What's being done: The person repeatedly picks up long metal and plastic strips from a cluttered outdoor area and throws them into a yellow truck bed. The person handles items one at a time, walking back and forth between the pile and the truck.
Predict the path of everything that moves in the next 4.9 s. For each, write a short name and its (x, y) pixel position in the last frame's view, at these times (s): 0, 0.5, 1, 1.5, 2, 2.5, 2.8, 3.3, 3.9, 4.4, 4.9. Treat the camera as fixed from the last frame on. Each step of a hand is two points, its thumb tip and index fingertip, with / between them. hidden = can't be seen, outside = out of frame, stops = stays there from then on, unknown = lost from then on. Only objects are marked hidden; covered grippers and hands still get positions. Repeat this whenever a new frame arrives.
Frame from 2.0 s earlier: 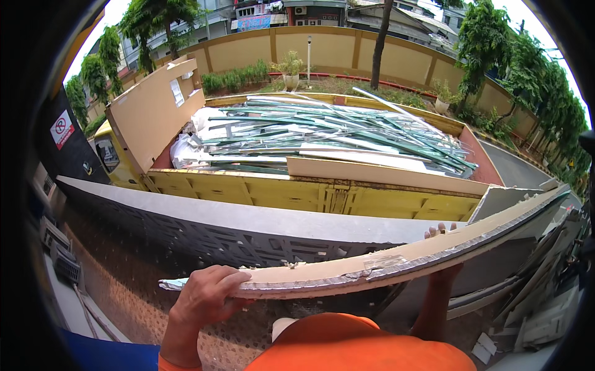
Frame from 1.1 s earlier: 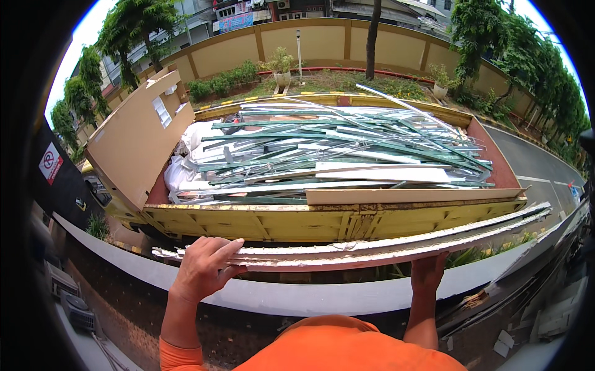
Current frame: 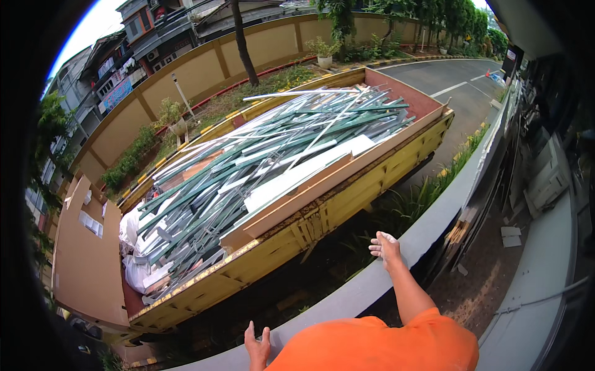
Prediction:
left hand: (268, 329)/(252, 322) (268, 325)/(252, 317) (325, 342)/(309, 329) (425, 342)/(417, 329) (408, 323)/(404, 315) (462, 281)/(452, 276) (471, 282)/(460, 277) (495, 271)/(486, 269) (504, 234)/(495, 233) (510, 223)/(502, 222) (507, 245)/(499, 250)
right hand: (379, 232)/(377, 233) (414, 316)/(414, 316) outside (466, 365)/(464, 368) (457, 369)/outside (483, 348)/(480, 351) (487, 349)/(483, 353) (517, 308)/(514, 310) (529, 291)/(527, 295) (537, 265)/(536, 269) (540, 249)/(538, 253)

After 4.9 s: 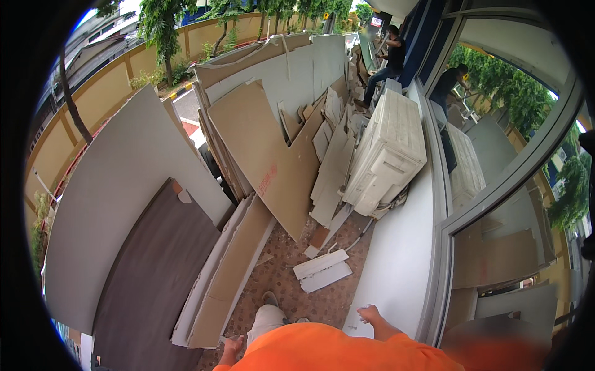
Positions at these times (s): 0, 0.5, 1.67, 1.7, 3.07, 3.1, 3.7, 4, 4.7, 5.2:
left hand: (243, 336)/(235, 340) (242, 281)/(236, 282) (236, 337)/(230, 337) (235, 339)/(228, 339) (222, 355)/(219, 353) (222, 354)/(219, 351) (233, 347)/(231, 352) (226, 297)/(222, 302) (262, 308)/(258, 316) (283, 257)/(278, 265)
right hand: (356, 309)/(358, 310) (353, 276)/(357, 276) (343, 315)/(345, 317) (343, 317)/(344, 319) (338, 343)/(341, 343) (340, 341)/(343, 342) (342, 278)/(347, 281) (334, 249)/(338, 252) (329, 215)/(335, 221) (339, 207)/(351, 205)

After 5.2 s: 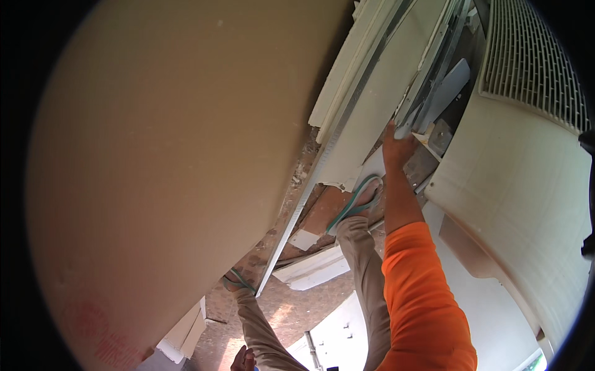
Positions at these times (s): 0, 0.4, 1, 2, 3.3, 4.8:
bundle of long silver metal strips: (342, 121) (412, 85) (401, 73) outside hidden outside
left hand: (250, 356)/(246, 346) (294, 292)/(282, 280) (306, 218)/(287, 202) (306, 217)/(291, 213) outside outside
right hand: (389, 122)/(419, 125) (395, 113)/(428, 123) (381, 125)/(401, 123) (352, 87)/(364, 74) outside outside

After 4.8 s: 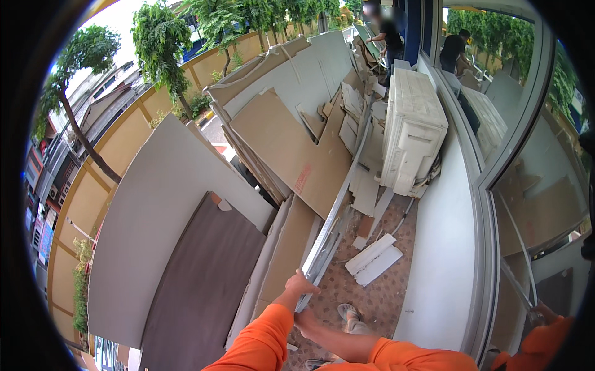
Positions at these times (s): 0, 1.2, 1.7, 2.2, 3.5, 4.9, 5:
bundle of long silver metal strips: (330, 232) (326, 241) (321, 245) (315, 250) (214, 310) (129, 364) (127, 364)
left hand: (320, 290)/(298, 269) (316, 290)/(294, 273) (311, 289)/(291, 272) (298, 314)/(277, 300) outside unknown
right hand: (286, 304)/(289, 301) (329, 246)/(313, 255) (311, 252)/(310, 261) (327, 249)/(308, 254) (143, 352)/(139, 343) unknown

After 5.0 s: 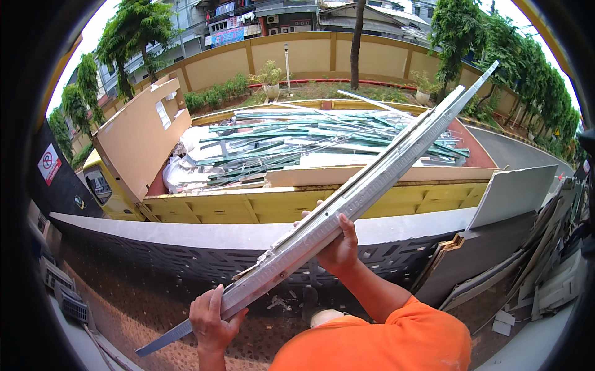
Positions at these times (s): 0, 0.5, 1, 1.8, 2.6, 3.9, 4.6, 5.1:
bundle of long silver metal strips: (353, 198) (326, 143) (341, 152) (341, 152) (341, 152) hidden hidden hidden
left hand: (247, 310)/(220, 288) (275, 142)/(271, 117) (262, 240)/(258, 224) (252, 267)/(253, 240) (294, 321)/(292, 303) (439, 334)/(434, 323) (456, 332)/(449, 323) (512, 310)/(506, 305)
right hand: (344, 213)/(319, 204) (369, 117)/(352, 121) (398, 196)/(393, 202) outside outside outside outside outside

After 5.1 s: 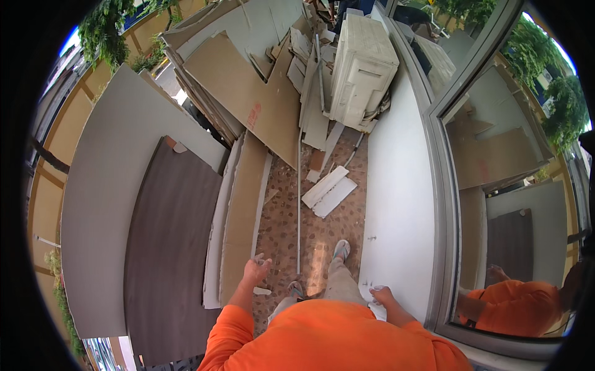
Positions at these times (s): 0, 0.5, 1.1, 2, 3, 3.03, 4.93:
left hand: (270, 261)/(261, 255) (298, 252)/(287, 254) (288, 229)/(275, 233) (269, 210)/(262, 219) (254, 153)/(243, 157) (254, 146)/(242, 149) unknown
right hand: (369, 290)/(373, 289) (380, 195)/(384, 196) (383, 197)/(388, 199) (351, 138)/(355, 138) (351, 139)/(355, 142) (349, 137)/(353, 140) (310, 91)/(323, 97)

